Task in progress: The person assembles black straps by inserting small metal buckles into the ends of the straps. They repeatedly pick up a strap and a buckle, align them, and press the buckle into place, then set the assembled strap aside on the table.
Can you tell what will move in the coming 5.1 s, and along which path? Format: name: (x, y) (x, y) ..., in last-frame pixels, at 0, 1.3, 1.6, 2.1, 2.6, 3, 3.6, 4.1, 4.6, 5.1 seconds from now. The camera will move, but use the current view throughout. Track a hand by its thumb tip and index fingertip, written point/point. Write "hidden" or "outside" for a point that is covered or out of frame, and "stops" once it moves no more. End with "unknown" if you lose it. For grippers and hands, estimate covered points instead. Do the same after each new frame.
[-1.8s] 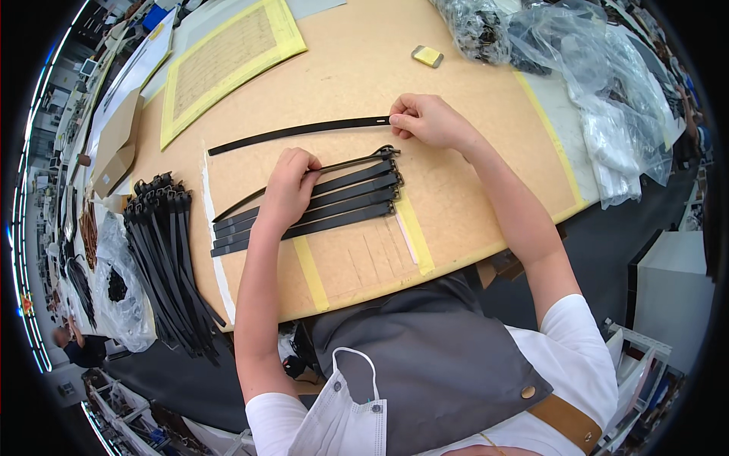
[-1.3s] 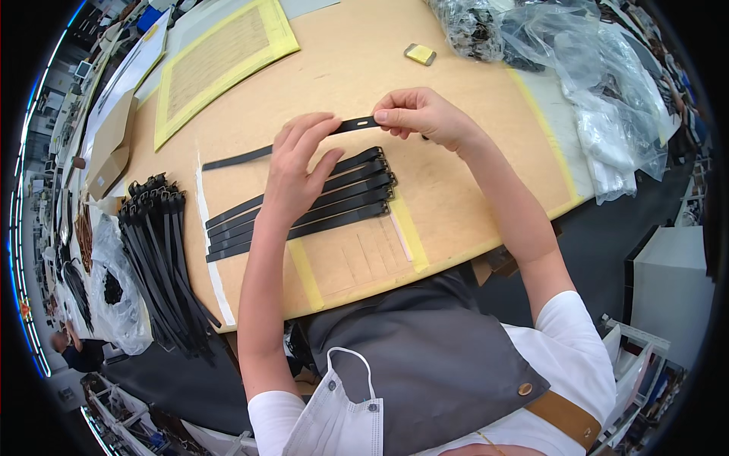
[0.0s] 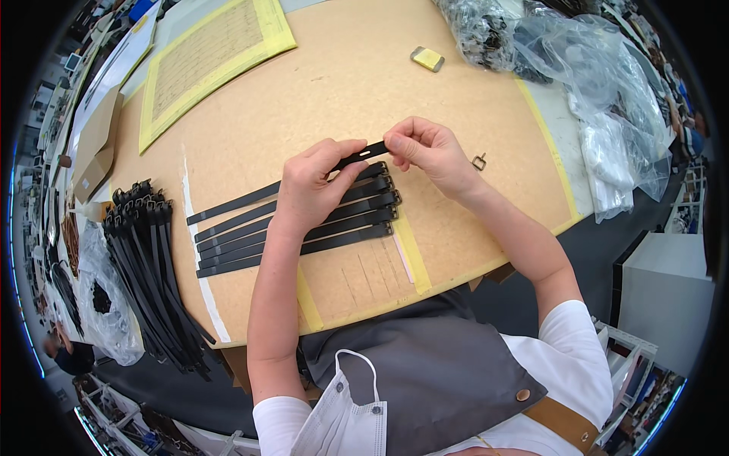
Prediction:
black strap with slot: (292, 182) (295, 186) (293, 187) (296, 191) (294, 199) (300, 200) (304, 199) (305, 190) (296, 200) (304, 200)
small metal buckle: hidden (418, 148) (418, 148) (407, 164) (398, 179) (381, 184) (379, 181) (381, 165) (388, 181) (390, 185)
left hand: (362, 166)/(361, 146) (356, 170)/(351, 160) (353, 169)/(348, 159) (363, 176)/(360, 161) (364, 190)/(361, 174) (374, 194)/(369, 180) (379, 191)/(376, 174) (362, 183)/(358, 165) (372, 192)/(369, 175) (378, 198)/(371, 179)
right hand: (389, 138)/(387, 143) (425, 146)/(423, 141) (433, 136)/(430, 130) (412, 163)/(412, 160) (402, 178)/(401, 178) (386, 185)/(388, 177) (381, 177)/(387, 167) (417, 141)/(401, 140) (388, 178)/(375, 174) (385, 182)/(387, 188)

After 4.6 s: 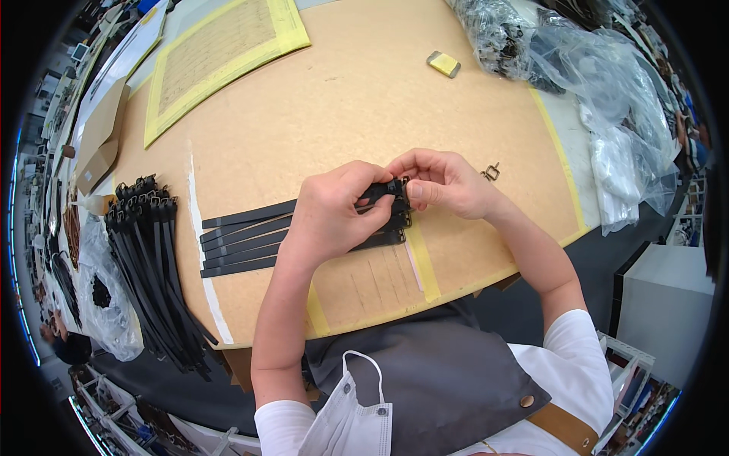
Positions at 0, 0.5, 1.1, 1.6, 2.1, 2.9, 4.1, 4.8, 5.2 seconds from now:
black strap with slot: (308, 204) (316, 204) (315, 208) (313, 210) (317, 214) (279, 214) hidden hidden hidden
small bunch of black buckled straps: (308, 236) (308, 236) (308, 236) (308, 236) (308, 236) (277, 254) (316, 300) (177, 331) (337, 209)
pair of small metal buckles: (490, 173) (490, 173) (490, 173) (490, 173) (490, 173) (490, 173) (490, 173) (500, 201) (500, 196)
left hand: (386, 198)/(384, 182) (391, 205)/(385, 185) (386, 205)/(381, 190) (386, 205)/(381, 190) (390, 216)/(402, 186) (269, 219)/(264, 214) (313, 353)/(335, 335) (167, 304)/(167, 262) (336, 184)/(341, 171)
right hand: (404, 186)/(389, 181) (399, 189)/(401, 195) (399, 191)/(404, 195) (398, 193)/(404, 197) (400, 207)/(389, 202) (375, 190)/(389, 171) (329, 286)/(301, 265) (492, 203)/(490, 199) (494, 206)/(493, 197)

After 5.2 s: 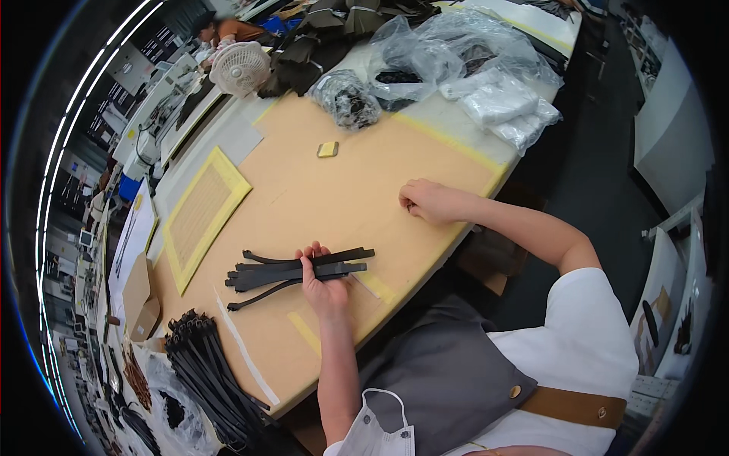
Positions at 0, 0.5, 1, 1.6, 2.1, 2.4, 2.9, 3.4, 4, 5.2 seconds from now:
small bunch of black buckled straps: (298, 271) (302, 249) (293, 253) (285, 276) (277, 291) stops
pair of small metal buckles: (406, 203) (425, 161) (442, 125) stops
small yellow-taped metal block: (328, 149) (328, 149) (328, 149) (328, 149) (328, 149) (328, 149) (321, 134) (327, 165) (429, 135) (427, 115)
left hand: (297, 259)/(296, 251) (304, 233)/(302, 225) (312, 231)/(310, 220) (245, 298)/(245, 281) (277, 296)/(263, 279) (281, 291)/(264, 277) (283, 296)/(265, 283) stops
right hand: (415, 213)/(409, 207) (426, 165)/(425, 164) (339, 240)/(351, 234) (335, 251)/(345, 249) (311, 267)/(320, 261) (311, 180)/(317, 175) (323, 138)/(319, 137) (330, 172)/(329, 158) (428, 143)/(432, 128) (385, 125)/(385, 123)

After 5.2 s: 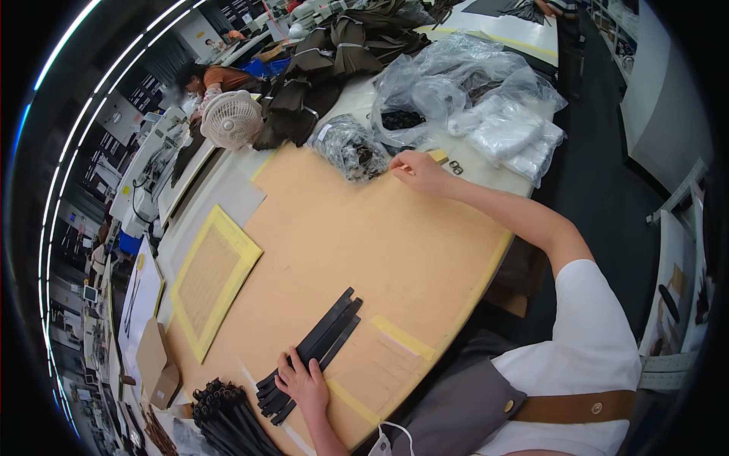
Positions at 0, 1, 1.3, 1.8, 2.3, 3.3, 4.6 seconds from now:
handful of wrapped metal clasps: hidden (374, 171) (389, 189) (401, 195) (399, 190) stops
yellow-edged template board: (212, 279) (212, 279) (212, 279) (212, 279) (212, 279) (209, 275) (250, 274)
left hand: (313, 363)/(291, 351) (316, 361)/(293, 349) (316, 361)/(293, 349) (315, 360)/(293, 349) (324, 364)/(298, 353) (205, 329)/(202, 344) (227, 359)/(231, 353)
right hand: (398, 173)/(397, 170) (372, 181)/(375, 167) (392, 189)/(395, 175) (413, 234)/(403, 209) (387, 248)/(380, 221) (254, 241)/(260, 240) (328, 197)/(332, 201)

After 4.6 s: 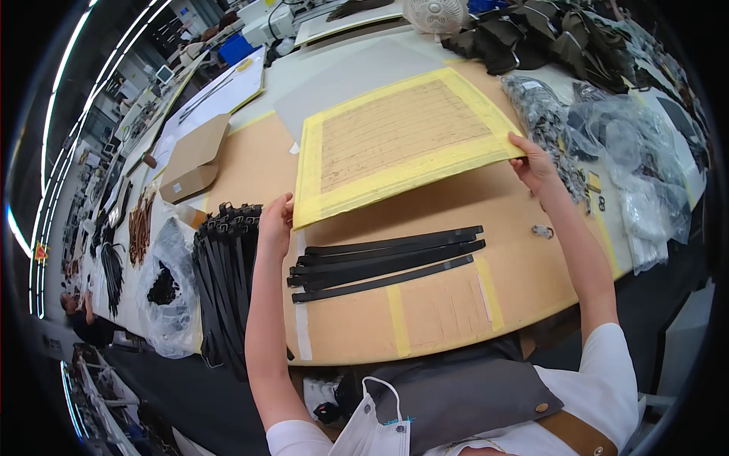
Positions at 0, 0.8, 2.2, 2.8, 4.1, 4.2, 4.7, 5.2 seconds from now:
yellow-edged template board: (393, 135) (412, 94) (283, 129) stops
gray sheet: (364, 103) (376, 111) (354, 120) stops
plastic bag of black loops: (166, 288) (166, 288) (166, 288) (163, 307) (173, 288) (169, 289) (163, 302) (166, 299)
large pile of black buckled straps: (229, 283) (229, 283) (229, 283) (229, 283) (229, 283) (229, 283) (229, 283) (247, 287)
left hand: (287, 195)/(293, 193) (339, 169)/(332, 148) (329, 180)/(311, 162) (174, 278)/(162, 279) (164, 328)/(158, 334) (156, 322)/(143, 329) (202, 254)/(199, 264) (210, 251)/(202, 268)
right hand: (511, 133)/(509, 139) (563, 119)/(554, 119) (369, 116)/(375, 108) (432, 165)/(428, 165) stops

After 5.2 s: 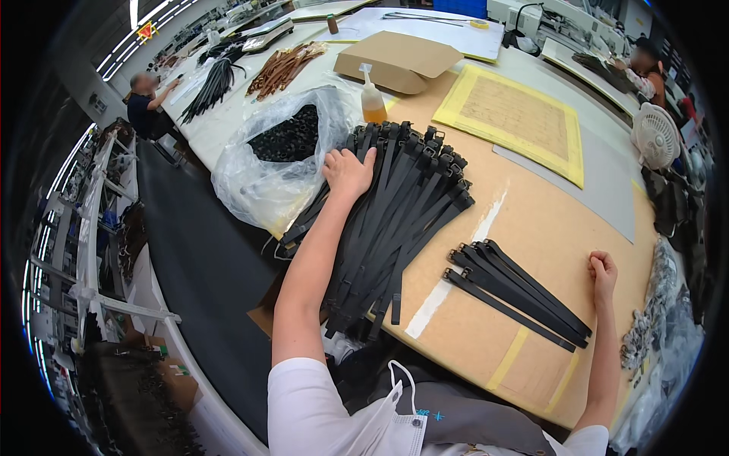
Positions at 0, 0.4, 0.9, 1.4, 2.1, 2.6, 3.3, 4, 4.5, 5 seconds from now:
small bunch of black buckled straps: (519, 293) (519, 293) (519, 293) (519, 293) (519, 293) (519, 293) (519, 293) (519, 293) (523, 287) (515, 276)
plastic bag of black loops: (281, 154) (281, 154) (281, 154) (281, 154) (288, 160) (298, 153) stops
large pile of black buckled straps: (385, 214) (387, 216) (392, 216) (392, 220) (392, 220) (395, 222) (395, 224) (405, 218) stops
left hand: (373, 151)/(344, 156) (383, 156)/(354, 156) (380, 145)/(353, 149) (356, 131)/(341, 120) (373, 152)/(358, 153) (383, 213)/(361, 193) (361, 199)/(350, 181) (494, 305)/(514, 274) (526, 312)/(542, 278) (529, 307)/(542, 275)
right hand: (594, 258)/(592, 257) (594, 258)/(592, 257) (594, 257)/(592, 256) (595, 258)/(593, 258) (595, 258)/(593, 257) (595, 258)/(592, 257) (593, 255)/(591, 254) (621, 312)/(611, 302) (602, 310)/(594, 301) (603, 370)/(609, 364)

